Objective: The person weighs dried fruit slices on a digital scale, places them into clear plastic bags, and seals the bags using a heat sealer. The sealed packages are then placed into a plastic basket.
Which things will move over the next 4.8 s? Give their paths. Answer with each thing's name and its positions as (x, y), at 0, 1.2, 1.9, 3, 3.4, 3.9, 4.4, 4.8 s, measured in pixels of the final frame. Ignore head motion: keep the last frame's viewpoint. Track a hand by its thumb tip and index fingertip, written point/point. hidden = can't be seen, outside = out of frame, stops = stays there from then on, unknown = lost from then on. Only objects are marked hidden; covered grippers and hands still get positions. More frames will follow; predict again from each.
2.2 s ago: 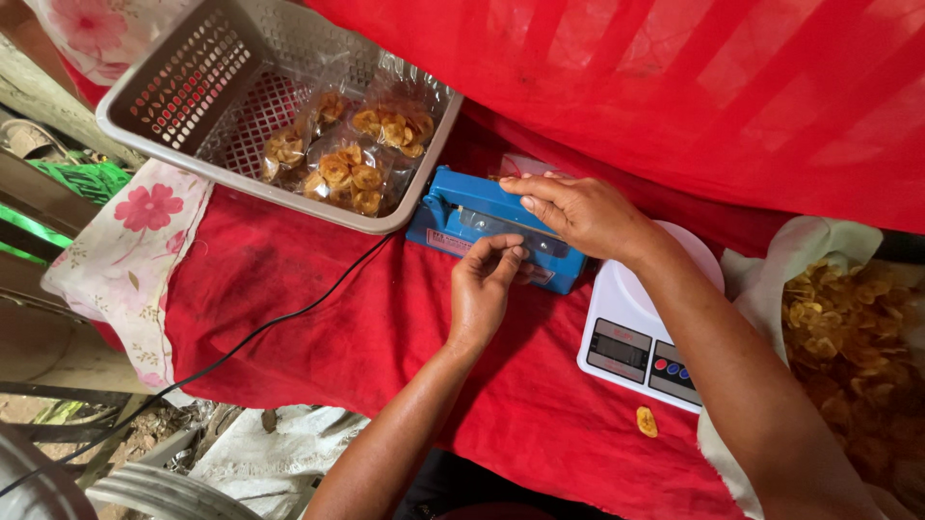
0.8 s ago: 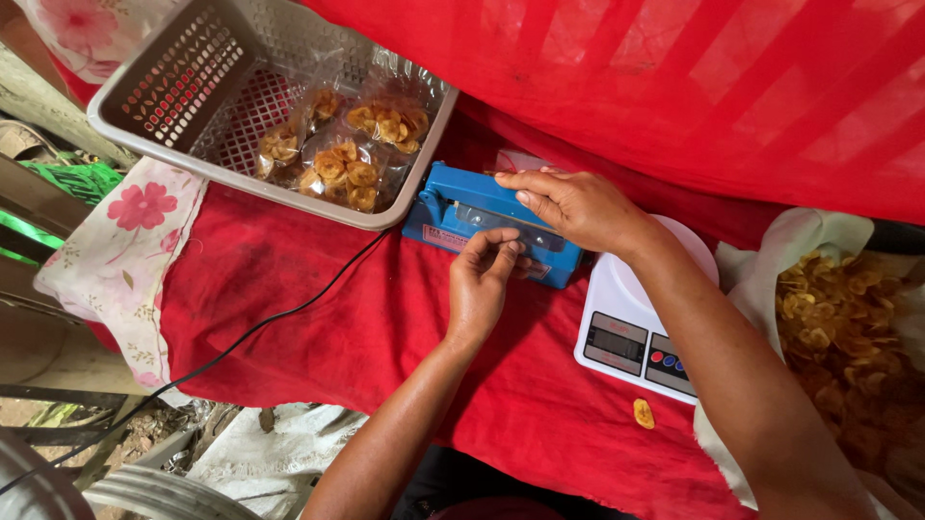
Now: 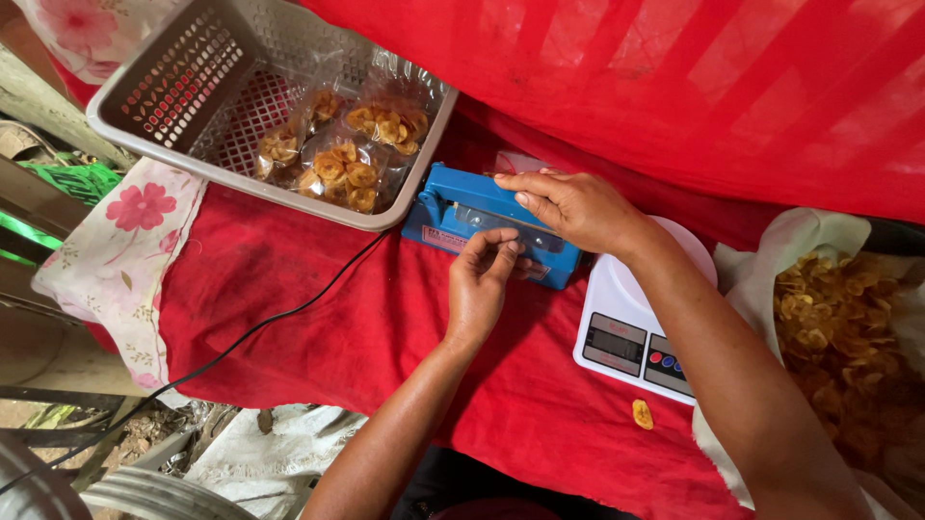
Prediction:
clear bag full of banana chips: (510, 227) (510, 228) (511, 226) (689, 186) (686, 228) (680, 230) (711, 201) (393, 55)
left hand: (512, 243)/(517, 235) (512, 243)/(517, 235) (512, 245)/(516, 235) (674, 242)/(682, 175) (679, 224)/(676, 210) (669, 220)/(661, 217) (645, 215)/(648, 193) (653, 229)/(659, 222)
right hand: (519, 199)/(502, 181) (519, 199)/(503, 184) (519, 201)/(503, 183) (691, 204)/(675, 176) (693, 228)/(685, 213) (684, 229)/(671, 223) (742, 177)/(742, 163) outside

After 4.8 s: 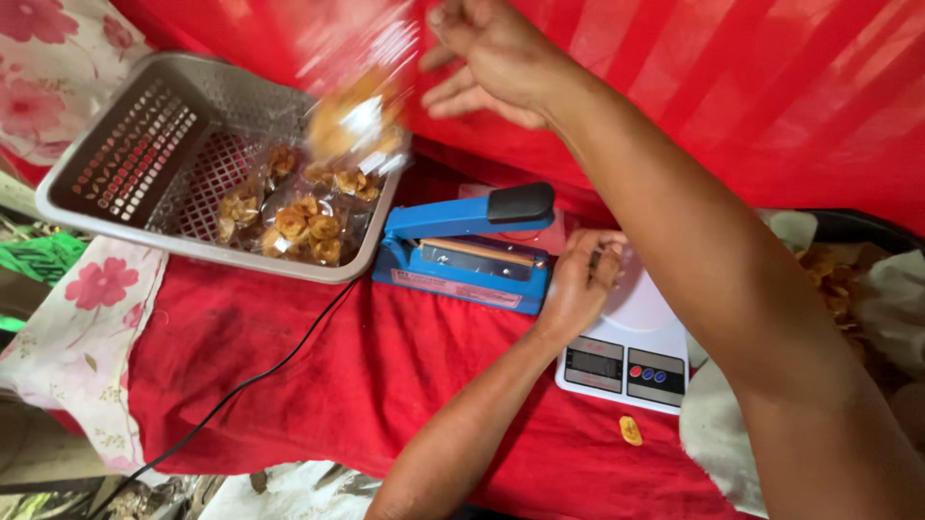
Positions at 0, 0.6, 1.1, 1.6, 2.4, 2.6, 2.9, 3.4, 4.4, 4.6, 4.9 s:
clear bag full of banana chips: (357, 101) (284, 159) stops
clear plastic bag: hidden (557, 237) (559, 236) (620, 256) (648, 274) (663, 295) (659, 287) (667, 282) (680, 270) (703, 275) (704, 262)
left hand: (617, 247)/(622, 240) (651, 286)/(659, 272) (645, 291)/(657, 276) (622, 252)/(620, 243) (639, 230)/(636, 233) (652, 214)/(633, 243) (682, 234)/(661, 227) (672, 249)/(669, 237) (688, 290)/(706, 227) (702, 309)/(719, 231) (678, 294)/(695, 264)
right hand: (449, 23)/(439, 17) (563, 236)/(564, 228) (568, 228)/(565, 223) (660, 282)/(670, 279) (666, 212)/(672, 229) (667, 221)/(666, 225) (692, 250)/(686, 231) (702, 244)/(705, 232) (709, 299)/(684, 252) (712, 308)/(693, 255) (739, 293)/(715, 223)

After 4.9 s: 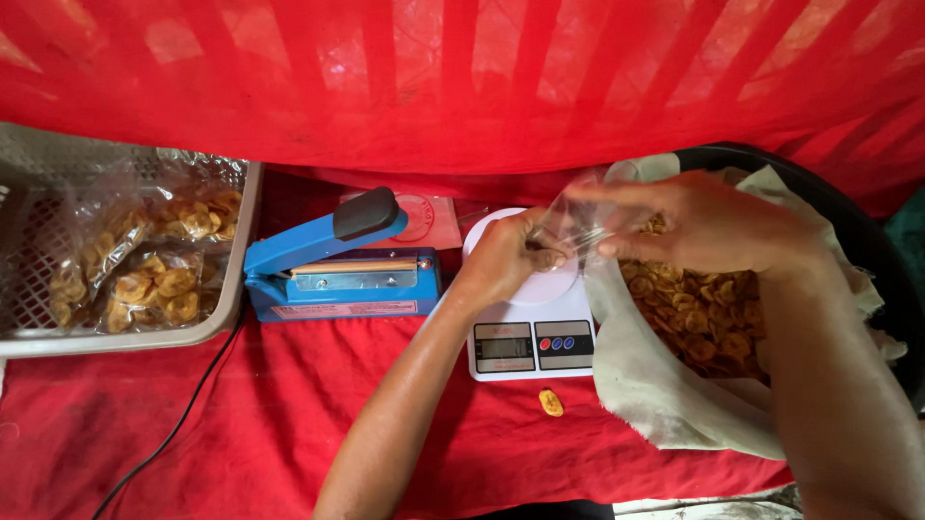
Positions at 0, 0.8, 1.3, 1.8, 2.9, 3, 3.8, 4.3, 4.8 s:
clear plastic bag: (569, 227) (560, 213) (558, 217) (559, 214) (561, 217) (561, 219) (559, 225) (548, 217) (547, 213)
small bunch of banana chips: hidden hidden hidden hidden (605, 180) (601, 186) (554, 234) (531, 258) (528, 255)
left hand: (561, 261)/(570, 228) (545, 253)/(547, 229) (543, 253)/(542, 234) (542, 254)/(539, 234) (547, 257)/(548, 235) (548, 258)/(548, 236) (561, 269)/(546, 210) (554, 270)/(550, 232) (554, 267)/(546, 226)
right hand: (595, 252)/(562, 188) (672, 245)/(653, 221) (651, 234)/(640, 224) (670, 244)/(669, 246) (634, 184)/(626, 164) (623, 191)/(612, 164) (600, 212)/(602, 199) (653, 180)/(647, 166) (677, 178)/(675, 165)

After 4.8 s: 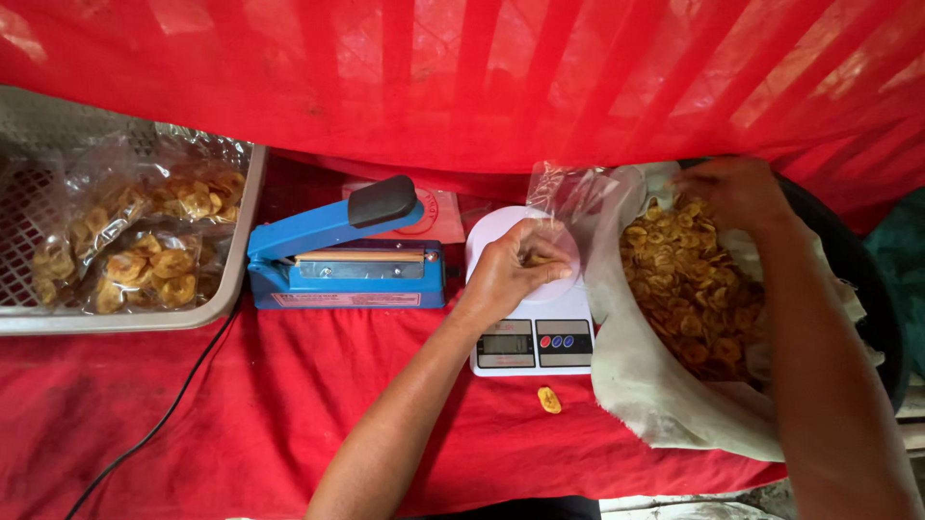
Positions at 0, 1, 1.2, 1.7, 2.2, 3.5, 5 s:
banana chip: hidden (653, 166) (643, 181) (550, 250) (546, 239) (550, 245) (556, 250)
left hand: (565, 272)/(558, 231) (572, 270)/(565, 225) (572, 271)/(564, 225) (579, 279)/(571, 223) (569, 265)/(561, 231) (572, 267)/(568, 237) (576, 273)/(571, 245)
right hand: (684, 190)/(682, 177) (676, 170)/(693, 150) (669, 192)/(681, 168) (618, 222)/(621, 215) (643, 281)/(631, 215) (678, 289)/(692, 246) (758, 161)/(748, 148)

